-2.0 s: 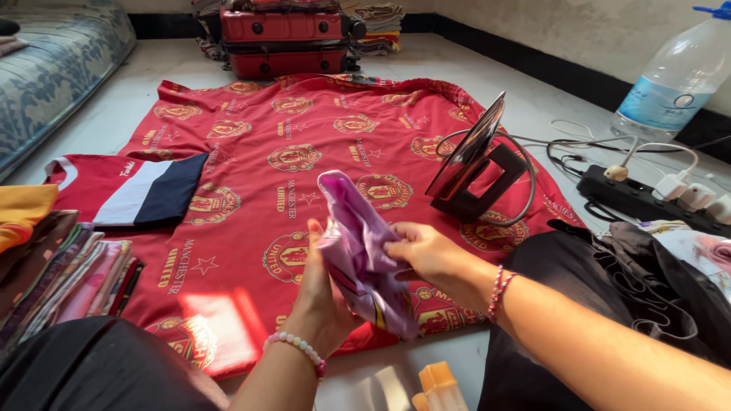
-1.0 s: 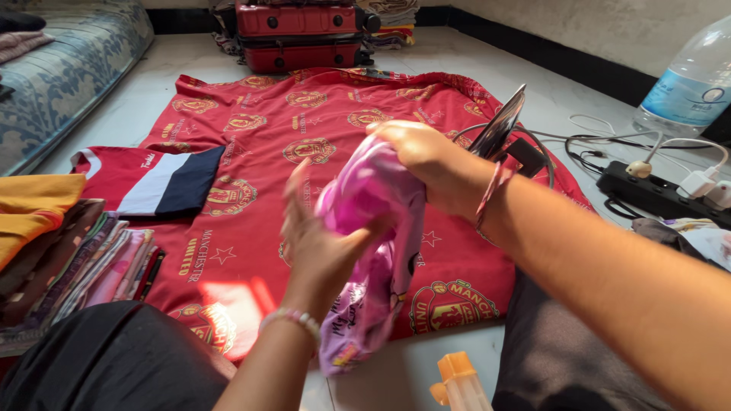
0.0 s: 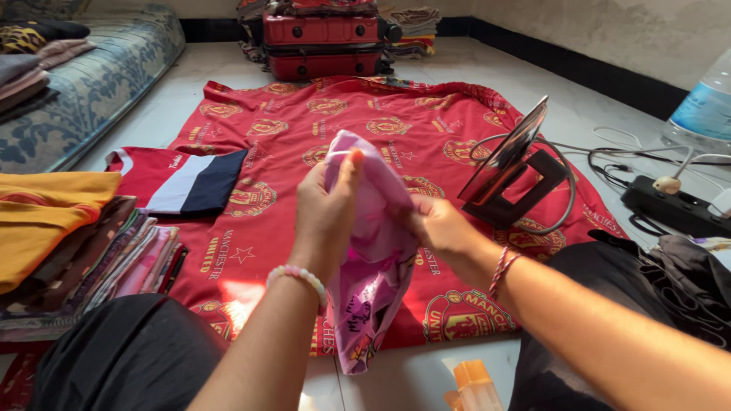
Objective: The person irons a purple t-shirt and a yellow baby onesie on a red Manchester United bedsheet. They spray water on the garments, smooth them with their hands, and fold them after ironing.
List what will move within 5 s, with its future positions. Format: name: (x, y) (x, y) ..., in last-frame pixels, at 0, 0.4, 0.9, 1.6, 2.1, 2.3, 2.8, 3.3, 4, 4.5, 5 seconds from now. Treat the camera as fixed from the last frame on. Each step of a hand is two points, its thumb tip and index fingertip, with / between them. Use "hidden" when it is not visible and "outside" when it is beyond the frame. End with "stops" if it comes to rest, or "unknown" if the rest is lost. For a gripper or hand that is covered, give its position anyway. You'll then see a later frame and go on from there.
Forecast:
purple t-shirt: (368, 245) (376, 166) (370, 137) (349, 250) (350, 250) (354, 255) (385, 208) (348, 39) (340, 221) stops
clear spray bottle with orange nozzle: (475, 388) (475, 388) (475, 388) (475, 388) (475, 388) (475, 388) (475, 388) (475, 388) (475, 388) (446, 383) (398, 335)
left hand: (351, 152)/(355, 177) (296, 31)/(318, 46) outside (262, 173)/(267, 181) (291, 349)/(274, 291) (263, 312)/(260, 290) (203, 154)/(207, 166) outside (217, 281)/(204, 271) (244, 287)/(218, 266) (247, 298)/(231, 276)
right hand: (389, 205)/(373, 202) (430, 176)/(432, 142) (482, 81)/(465, 78) (427, 302)/(425, 279) (445, 260)/(450, 254) (457, 273)/(455, 257) (533, 156)/(516, 159) unknown

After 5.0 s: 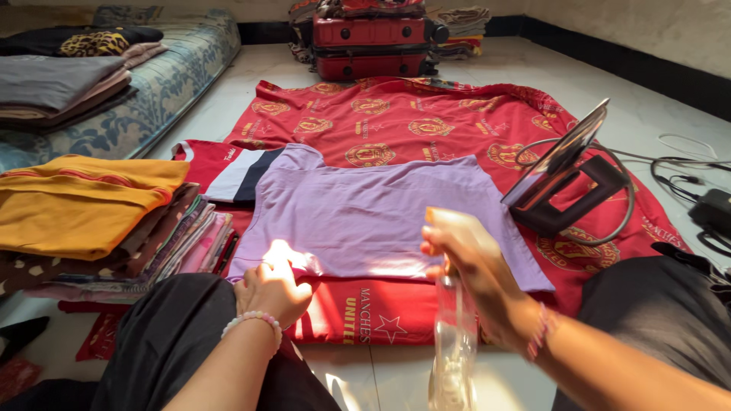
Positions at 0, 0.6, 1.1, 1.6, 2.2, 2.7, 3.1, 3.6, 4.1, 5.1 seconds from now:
purple t-shirt: (383, 217) (386, 214) (370, 209) (376, 215) (372, 215) (384, 213) (365, 216) (367, 230) (370, 249) (407, 235)
black clothes iron: (565, 178) (565, 178) (565, 178) (565, 178) (565, 178) (567, 166) (467, 206) (423, 208) (362, 211) (321, 238)
clear spray bottle with orange nozzle: (453, 320) (497, 240) (482, 306) (545, 333) (459, 348) (448, 318) stops
left hand: (301, 282)/(286, 262) (299, 264)/(281, 243) (288, 256)/(266, 243) (305, 258)/(274, 256) (303, 268)/(284, 251) (277, 278)/(274, 254) (269, 269)/(270, 259) (289, 263)/(273, 255) (246, 250)/(222, 253) (239, 260)/(209, 249)
right hand: (441, 239)/(434, 228) (477, 159)/(472, 170) (454, 214)/(438, 228) (529, 236)/(523, 245) (500, 394)/(478, 283) (579, 175)/(584, 169) (450, 195)/(441, 187) (394, 202)/(406, 186) (338, 206)/(348, 191) (294, 240)/(301, 223)

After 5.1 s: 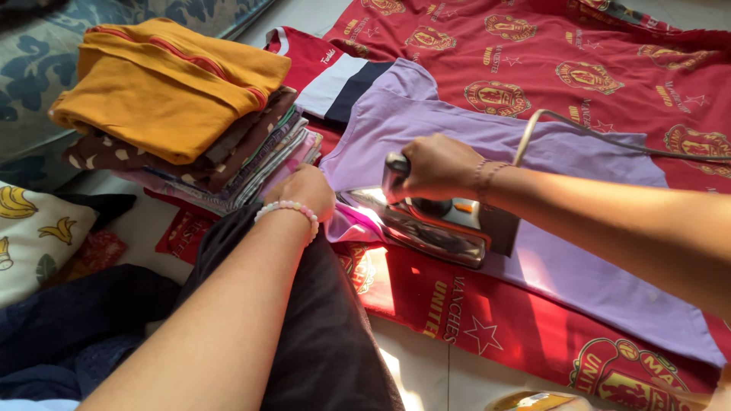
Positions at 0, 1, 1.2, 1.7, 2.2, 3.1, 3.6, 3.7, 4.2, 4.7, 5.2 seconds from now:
purple t-shirt: (525, 228) (498, 199) (491, 184) (497, 198) (506, 194) (489, 209) (495, 200) (495, 204) (486, 197) (484, 183) (493, 183)
black clothes iron: (436, 217) (662, 213) (624, 248) (609, 173) (655, 179) (518, 154) (483, 126) (476, 132) (436, 131) (614, 268) (639, 295)
left hand: (323, 200)/(295, 178) (317, 190)/(304, 183) (321, 181)/(307, 177) (350, 191)/(313, 166) (332, 198)/(330, 188) (328, 186)/(329, 186) (339, 191)/(337, 189) (337, 192)/(337, 189) (329, 191)/(325, 190) (327, 187)/(328, 185) (322, 180)/(328, 177)
right hand: (392, 200)/(403, 180) (633, 184)/(671, 181) (594, 217)/(610, 205) (573, 149)/(614, 147) (621, 154)/(651, 146) (484, 143)/(495, 132) (447, 106)/(483, 98) (443, 119)/(479, 111) (408, 118)/(443, 98) (579, 246)/(597, 230) (590, 272)/(597, 253)

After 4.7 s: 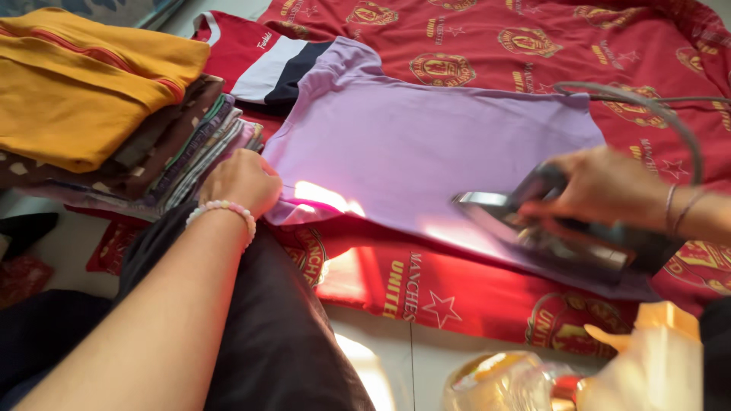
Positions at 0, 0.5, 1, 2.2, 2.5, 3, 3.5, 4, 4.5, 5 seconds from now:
purple t-shirt: (434, 160) (443, 160) (453, 171) (487, 181) (481, 222) (479, 215) (576, 127) (598, 21) (480, 211) (472, 197)
black clothes iron: (560, 231) (562, 247) (702, 139) outside stops
left hand: (272, 181)/(275, 178) (266, 174)/(273, 170) (270, 179)/(273, 174) (283, 228)/(271, 221) (300, 185)/(288, 189) (309, 193)/(311, 192) (259, 1)/outside outside (307, 226)/(299, 199) (363, 198)/(340, 173)
right hand: (530, 214)/(545, 196) (541, 237)/(546, 218) (654, 166)/(682, 156) (711, 278)/(696, 277) (726, 231)/(696, 234) (687, 247)/(687, 240) outside outside (682, 276)/(667, 267) (608, 241)/(609, 234)

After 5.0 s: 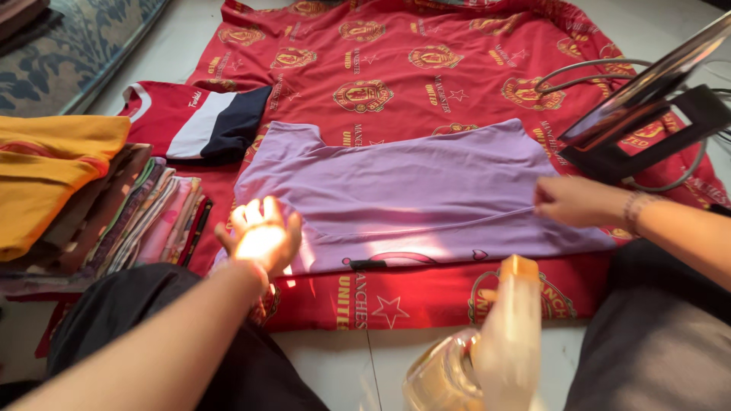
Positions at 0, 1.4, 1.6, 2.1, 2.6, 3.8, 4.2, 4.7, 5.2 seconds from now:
purple t-shirt: (405, 200) (397, 220) (396, 219) (397, 225) (398, 225) (408, 218) (411, 217) (412, 223) (389, 219)
black clothes iron: (645, 116) (645, 116) (645, 116) (645, 116) (645, 116) (639, 114) (571, 110) (539, 189) (475, 203)
left hand: (301, 223)/(276, 204) (251, 207)/(233, 211) (255, 199)/(237, 213) (262, 180)/(252, 167) (272, 183)/(257, 172) (286, 178)/(269, 157) (390, 170)/(379, 170) (379, 180)/(353, 163) (267, 218)/(223, 208)
right hand: (535, 213)/(536, 206) (545, 207)/(531, 192) (543, 200)/(534, 189) (540, 178)/(547, 172) (552, 179)/(572, 171) (667, 118)/(663, 125) (575, 88)/(573, 84) (513, 182)/(529, 155) (453, 200)/(462, 177)

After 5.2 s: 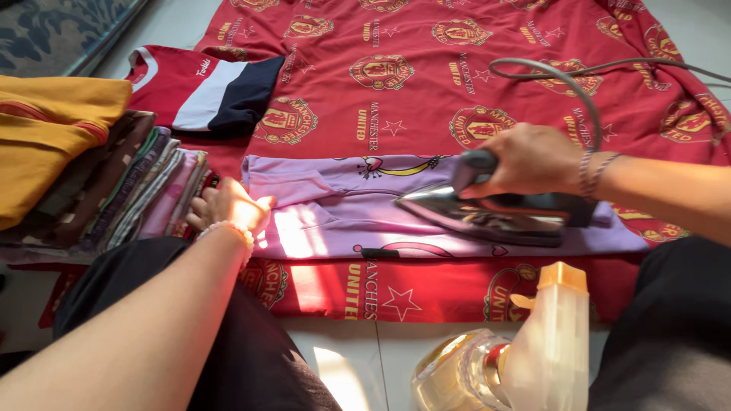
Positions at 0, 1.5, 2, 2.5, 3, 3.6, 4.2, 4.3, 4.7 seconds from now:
purple t-shirt: (400, 211) (417, 208) (418, 208) (413, 208) (411, 209) (411, 206) (418, 210) (417, 207) (417, 214)
black clothes iron: (497, 203) (642, 88) (687, 110) stops
left hand: (272, 201)/(227, 187) (253, 201)/(230, 196) (292, 192)/(271, 183) (256, 153)/(249, 161) (262, 154)/(263, 143) (312, 188)/(278, 156) (289, 257)/(290, 223) (290, 260)/(297, 223) (278, 240)/(289, 235)
right hand: (472, 198)/(484, 173) (669, 68)/(665, 64) (698, 133)/(701, 138) (704, 157)/(705, 158) (594, 201)/(606, 175) (559, 228)/(564, 193) (587, 224)/(594, 201) (593, 221)/(594, 204) (594, 229)/(591, 222)

